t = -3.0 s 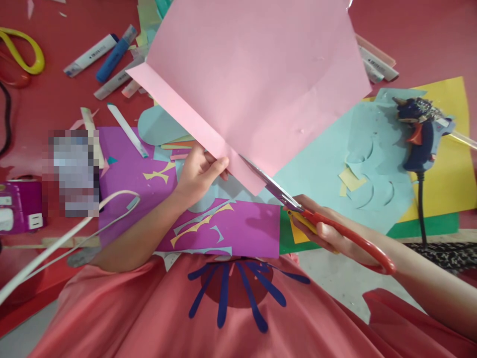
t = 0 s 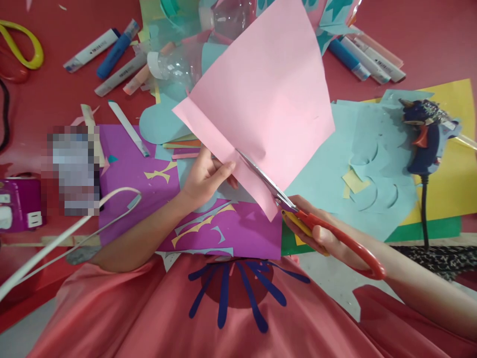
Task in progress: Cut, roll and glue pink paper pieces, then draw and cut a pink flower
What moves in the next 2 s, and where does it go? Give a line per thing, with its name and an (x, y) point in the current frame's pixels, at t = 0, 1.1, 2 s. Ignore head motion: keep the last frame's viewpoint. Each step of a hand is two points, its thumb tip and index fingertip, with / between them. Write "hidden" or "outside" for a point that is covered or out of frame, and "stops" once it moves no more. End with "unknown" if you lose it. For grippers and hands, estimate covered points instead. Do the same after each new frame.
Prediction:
pink paper sheet: (265, 99) (262, 101) (271, 108)
scissors with red and yellow handles: hidden (294, 213) (286, 206)
left hand: (242, 165)/(228, 150) (230, 154)/(221, 161) (239, 163)/(222, 154)

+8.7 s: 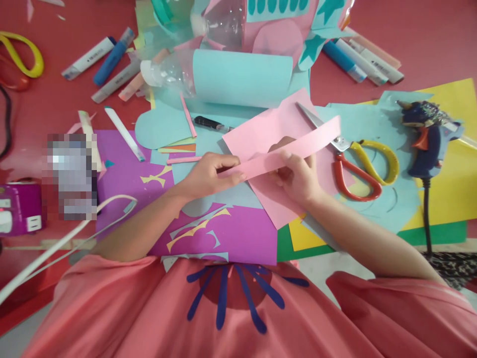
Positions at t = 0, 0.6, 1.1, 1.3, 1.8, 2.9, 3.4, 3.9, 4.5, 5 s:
pink paper strip: (283, 155) (287, 149) (298, 144) (279, 147) (278, 160) (272, 160) (277, 155) (278, 157) (282, 153) (282, 154)
left hand: (246, 176)/(221, 181) (242, 164)/(235, 164) (250, 165)/(238, 172) (248, 161)/(231, 162) (245, 161)/(247, 157) (250, 161)/(250, 151) (235, 150)/(234, 144) (234, 150)/(238, 148) (236, 153)/(235, 153) (236, 153)/(237, 153)
right hand: (278, 149)/(279, 170) (263, 150)/(268, 175) (255, 154)/(265, 175) (268, 147)/(270, 177) (252, 160)/(267, 175) (251, 157)/(266, 176) (257, 152)/(266, 167) (257, 153)/(266, 167) (264, 147)/(271, 163) (264, 146)/(271, 164)

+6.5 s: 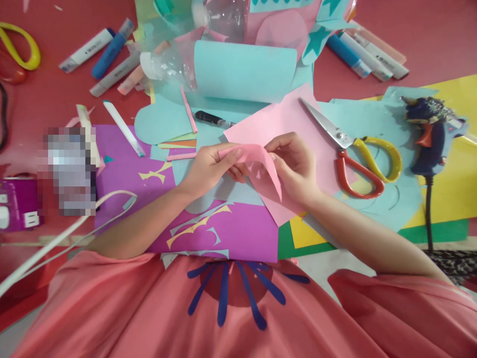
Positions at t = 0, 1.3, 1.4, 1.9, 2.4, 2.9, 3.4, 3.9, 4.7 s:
pink paper strip: (261, 156) (241, 165) (241, 165) (244, 158) (248, 152) stops
left hand: (252, 148)/(250, 161) (251, 161)/(258, 156) (251, 162)/(258, 157) (223, 135)/(250, 148) (246, 150)/(242, 143) (245, 148)/(243, 146) (244, 148)/(244, 146) (238, 144)/(238, 142) (239, 145)/(240, 139)
right hand: (269, 153)/(270, 156) (260, 155)/(265, 162) (260, 155)/(265, 162) (264, 149)/(268, 159) (267, 144)/(271, 156) (269, 146)/(271, 159) (268, 145)/(272, 158) (264, 148)/(267, 159) (268, 147)/(273, 156)

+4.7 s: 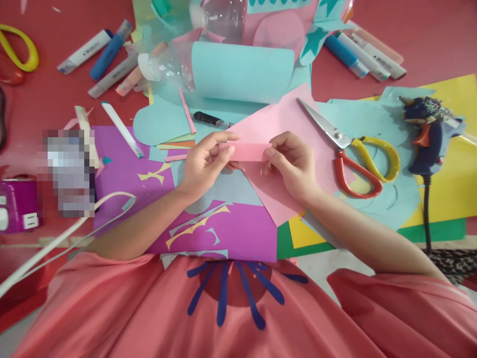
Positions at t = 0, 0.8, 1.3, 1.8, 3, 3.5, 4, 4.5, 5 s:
pink paper strip: (247, 152) (241, 160) (247, 166) (249, 164) (251, 168) (256, 163) (250, 173) (246, 166) (242, 165)
left hand: (237, 146)/(238, 140) (243, 159)/(223, 177) (240, 164)/(235, 176) (259, 165)/(248, 175) (262, 171)/(246, 187) (259, 170)/(245, 180) (265, 185)/(258, 185) (251, 175)/(255, 186) (248, 172)/(255, 184)
right hand: (266, 147)/(271, 156) (246, 187)/(245, 188) (253, 163)/(262, 171) (251, 164)/(261, 172) (249, 168)/(257, 178) (265, 150)/(273, 166) (258, 161)/(263, 169) (271, 151)/(270, 158) (345, 171)/(352, 131)

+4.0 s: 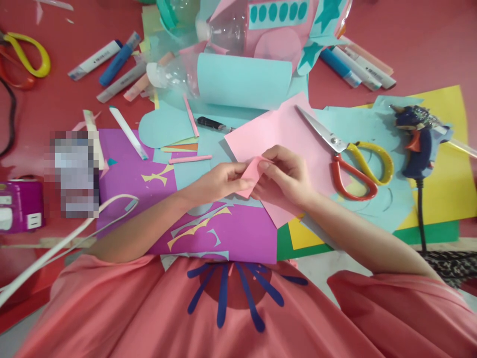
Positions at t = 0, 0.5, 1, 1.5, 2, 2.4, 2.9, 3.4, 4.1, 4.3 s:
pink paper strip: (251, 175) (248, 168) (243, 167) (244, 164) (243, 163) (245, 164) (243, 165) (243, 165) (242, 169) (242, 170)
scissors with red and yellow handles: (340, 149) (340, 149) (342, 147) (336, 170) (327, 207) (307, 207) (300, 203) (300, 203) (301, 203) (309, 200)
left hand: (265, 186)/(259, 186) (251, 177)/(255, 188) (249, 174)/(255, 185) (251, 169)/(255, 182) (253, 168)/(254, 182) (253, 170)/(254, 185) (251, 168)/(254, 182) (253, 168)/(251, 188) stops
right hand: (259, 163)/(264, 171) (271, 154)/(270, 161) (342, 174)/(348, 136) unknown

